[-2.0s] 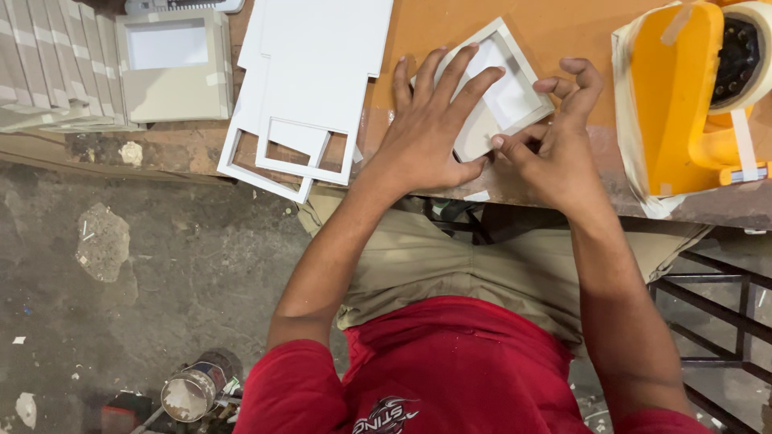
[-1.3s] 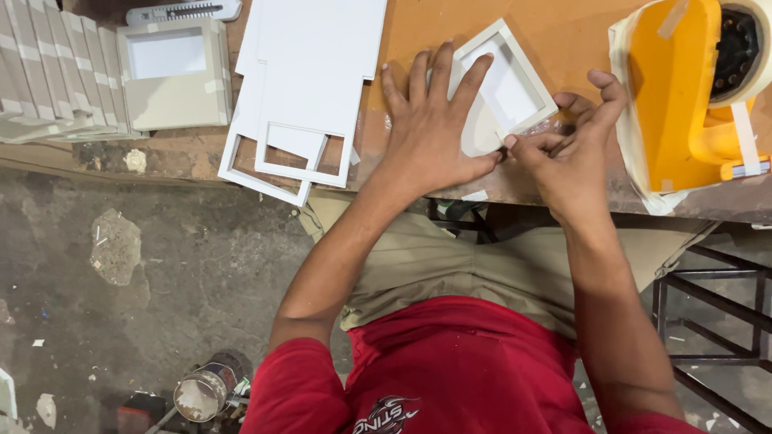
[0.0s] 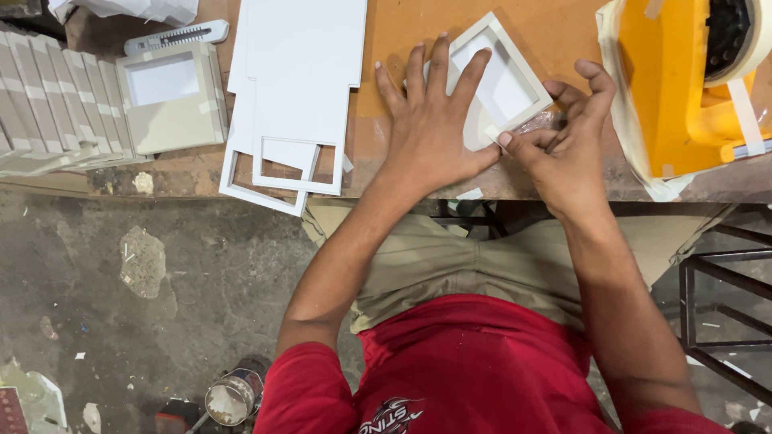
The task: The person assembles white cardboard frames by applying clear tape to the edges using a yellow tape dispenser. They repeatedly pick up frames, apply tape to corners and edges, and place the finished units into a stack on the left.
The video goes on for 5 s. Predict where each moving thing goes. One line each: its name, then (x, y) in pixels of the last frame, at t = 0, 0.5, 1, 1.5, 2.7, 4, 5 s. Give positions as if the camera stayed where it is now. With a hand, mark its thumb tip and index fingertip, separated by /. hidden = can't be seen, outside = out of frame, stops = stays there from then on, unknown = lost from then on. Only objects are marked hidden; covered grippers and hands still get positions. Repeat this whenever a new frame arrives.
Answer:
folded cardboard box frame with window: (480, 87) (479, 87) (480, 91) (479, 92) (481, 102) (459, 89) (473, 92)
short strip of tape: hidden hidden hidden hidden hidden (743, 112) (494, 144)
left hand: (498, 150)/(480, 53) (495, 153)/(472, 63) (479, 163)/(470, 52) (481, 158)/(454, 45) (398, 119)/(444, 63) (411, 86)/(398, 61) (432, 95)/(414, 67)
right hand: (509, 138)/(582, 71) (507, 138)/(579, 73) (505, 142)/(566, 81) (498, 147)/(518, 112) (496, 143)/(492, 125) (751, 152)/(752, 156) (501, 137)/(533, 126)

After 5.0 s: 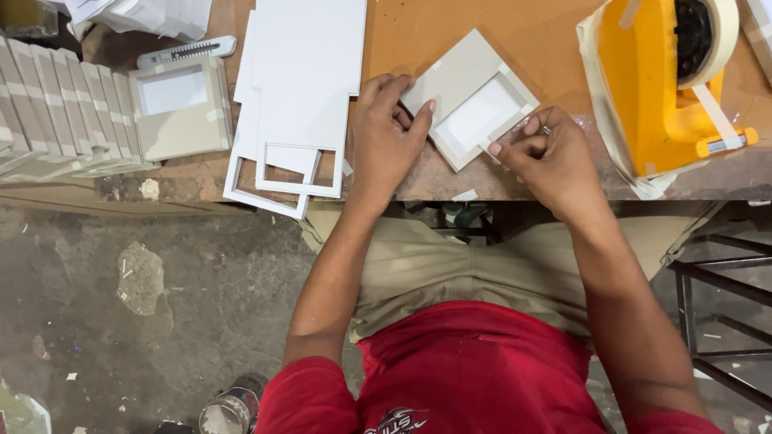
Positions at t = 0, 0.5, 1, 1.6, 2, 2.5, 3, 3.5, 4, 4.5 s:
folded cardboard box frame with window: (468, 100) (468, 101) (472, 98) (508, 165) (178, 157) (164, 111) (159, 111) stops
white die-cut cardboard blank with window: (308, 82) (308, 82) (308, 82) (308, 82) (308, 82) (308, 82) (308, 82) (308, 82) (297, 83) (346, 73)
short strip of tape: (490, 151) (494, 150) (496, 145) (498, 214) hidden hidden hidden hidden hidden hidden
left hand: (430, 105)/(413, 80) (435, 107)/(413, 79) (476, 166)/(454, 63) (478, 250)/(450, 135) (283, 207)/(130, 170) (220, 130)/(140, 116) (212, 134)/(142, 114) (324, 208)/(310, 186) (312, 199)/(310, 186) (340, 209)/(342, 199)
right hand: (496, 144)/(526, 133) (495, 139)/(529, 133) (503, 153)/(516, 133) (513, 169)/(525, 161) (501, 153)/(516, 145) (500, 156)/(511, 148) (499, 156)/(510, 149) (501, 156)/(511, 147) (501, 154)/(513, 147) (549, 143)/(543, 130)

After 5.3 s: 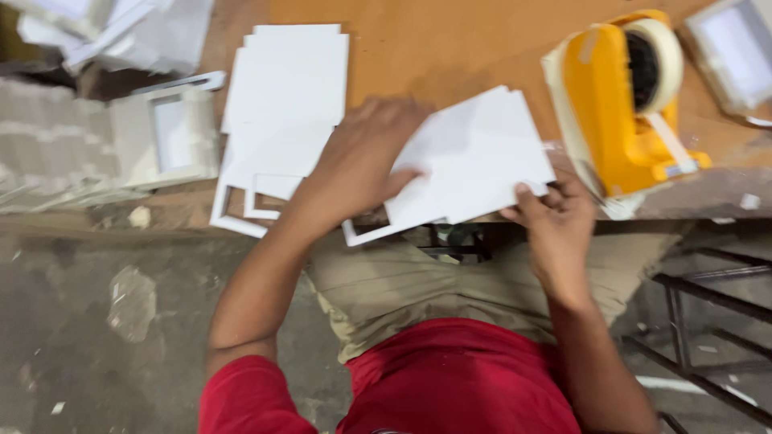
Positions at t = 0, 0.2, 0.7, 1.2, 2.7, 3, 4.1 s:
white die-cut cardboard blank with window: (449, 166) (441, 164) (446, 165) (449, 165) (438, 171) (436, 174) (427, 164)
short strip of tape: hidden hidden (669, 143) (691, 152) (533, 98) (516, 101) (544, 219)
left hand: (413, 182)/(423, 119) (459, 129)/(442, 83) (464, 133)/(450, 96) (464, 131)/(452, 96) (455, 111)/(454, 114) (453, 119)/(460, 113) (479, 201)/(492, 189)
right hand: (518, 184)/(529, 164) (578, 178)/(592, 168) (682, 147)/(689, 145) (698, 162)/(723, 151) (511, 126)/(533, 93) (511, 127)/(522, 95) (559, 221)/(571, 145)

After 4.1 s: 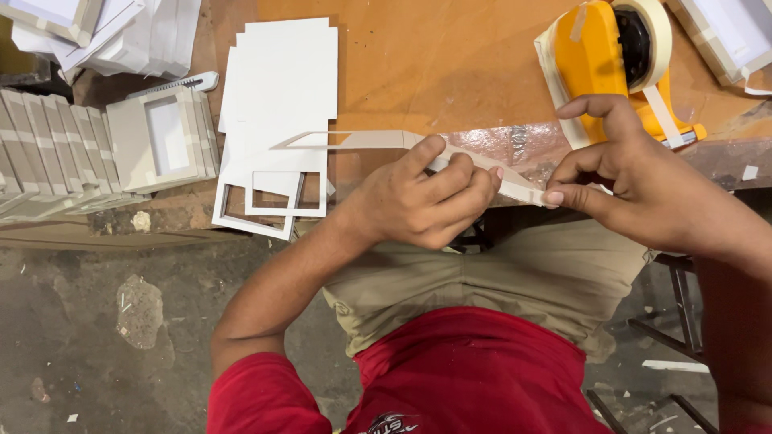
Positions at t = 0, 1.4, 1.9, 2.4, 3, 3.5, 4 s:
white die-cut cardboard blank with window: (422, 149) (427, 184) (434, 184) (434, 183) (484, 208) (491, 190) (488, 191)
short strip of tape: (543, 199) (474, 93) (474, 98) (477, 97) hidden hidden hidden
left hand: (476, 183)/(489, 169) (454, 105)/(460, 98) (462, 94)/(465, 94) (468, 97)/(472, 93) (447, 109)/(451, 104) (435, 112)/(435, 111) (436, 111)/(437, 109)
right hand: (558, 200)/(567, 121) (488, 115)/(489, 103) (486, 113)/(489, 103) (487, 113)/(486, 101) (502, 108)/(503, 98) (695, 101)/(703, 99) (707, 168)/(718, 174)

